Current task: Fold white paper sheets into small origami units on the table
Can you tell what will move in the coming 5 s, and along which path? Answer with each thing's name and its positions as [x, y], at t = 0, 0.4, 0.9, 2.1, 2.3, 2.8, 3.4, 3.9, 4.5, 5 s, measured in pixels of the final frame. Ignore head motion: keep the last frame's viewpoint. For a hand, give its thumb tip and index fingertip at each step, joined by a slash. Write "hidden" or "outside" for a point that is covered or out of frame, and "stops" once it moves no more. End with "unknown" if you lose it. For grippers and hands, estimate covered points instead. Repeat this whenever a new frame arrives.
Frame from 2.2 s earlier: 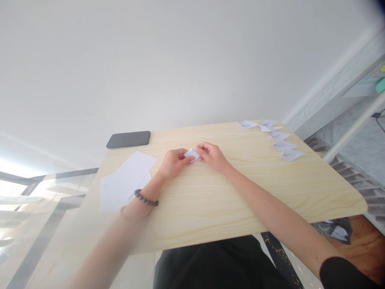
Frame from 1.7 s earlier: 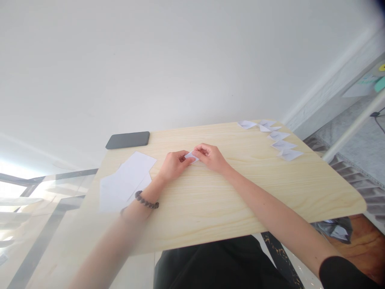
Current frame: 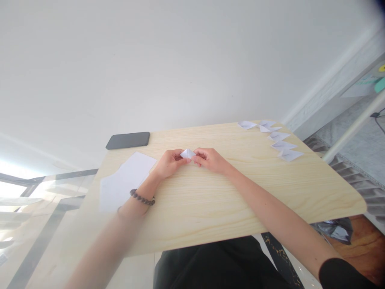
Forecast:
left hand: [192, 160]/[191, 159] [187, 151]/[188, 152] [190, 154]/[189, 152] [190, 156]/[189, 156] [190, 158]/[190, 157] [188, 153]/[188, 153] [189, 156]/[190, 156] [184, 151]/[185, 149] [189, 156]/[184, 156] [188, 157]/[188, 155]
right hand: [194, 159]/[194, 162] [195, 158]/[196, 160] [194, 157]/[195, 160] [194, 155]/[196, 158] [194, 157]/[196, 161] [194, 159]/[194, 160] [195, 156]/[194, 159] [201, 146]/[199, 147] [203, 145]/[200, 146] [197, 156]/[191, 154]

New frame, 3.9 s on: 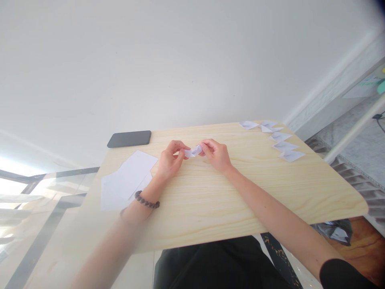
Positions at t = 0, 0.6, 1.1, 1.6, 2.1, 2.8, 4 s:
left hand: [185, 150]/[186, 148] [191, 155]/[186, 156] [189, 156]/[189, 154] [190, 157]/[190, 156] [189, 157]/[189, 152] [190, 158]/[192, 155] [191, 156]/[193, 154]
right hand: [202, 145]/[200, 146] [204, 145]/[201, 145] [199, 156]/[193, 153] [197, 155]/[194, 154] [197, 155]/[195, 155] [196, 156]/[197, 156] [197, 156]/[195, 152]

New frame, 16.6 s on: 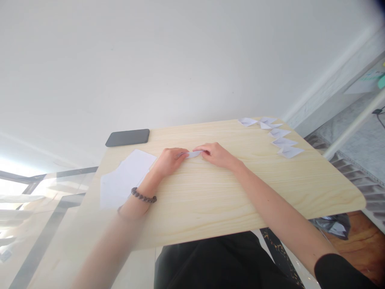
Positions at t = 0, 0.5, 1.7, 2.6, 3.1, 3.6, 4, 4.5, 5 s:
left hand: [187, 155]/[190, 155] [187, 155]/[188, 155] [186, 157]/[188, 155] [187, 158]/[188, 155] [191, 160]/[192, 155] [191, 159]/[192, 154] [192, 159]/[191, 155] [183, 154]/[186, 154] [181, 151]/[185, 145]
right hand: [205, 154]/[193, 152] [201, 154]/[196, 152] [202, 154]/[196, 155] [198, 156]/[194, 154] [195, 158]/[193, 156] [195, 158]/[192, 154] [194, 158]/[192, 153] [195, 155]/[196, 150] [204, 148]/[198, 149]

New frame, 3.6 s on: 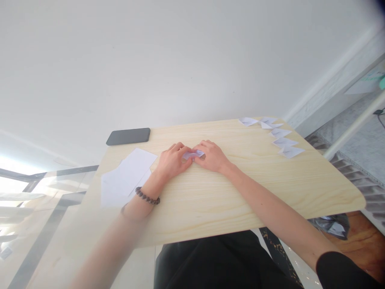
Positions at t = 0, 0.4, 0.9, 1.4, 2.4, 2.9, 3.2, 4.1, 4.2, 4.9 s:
white origami paper boat: [193, 154] [193, 153] [193, 150] [191, 147] [193, 147] [220, 139] [244, 133] [253, 130] stops
left hand: [192, 158]/[192, 153] [193, 158]/[191, 154] [184, 153]/[187, 154] [182, 150]/[185, 144] [183, 150]/[184, 149] [192, 160]/[191, 146] [194, 159]/[192, 146] [184, 159]/[185, 150] [167, 164]/[166, 153] [150, 163]/[150, 152]
right hand: [195, 157]/[192, 153] [195, 157]/[192, 152] [195, 154]/[197, 150] [205, 147]/[198, 148] [204, 144]/[202, 144] [229, 134]/[227, 133] [255, 133]/[254, 132] [208, 146]/[204, 144] [195, 152]/[191, 152] [194, 151]/[191, 148]

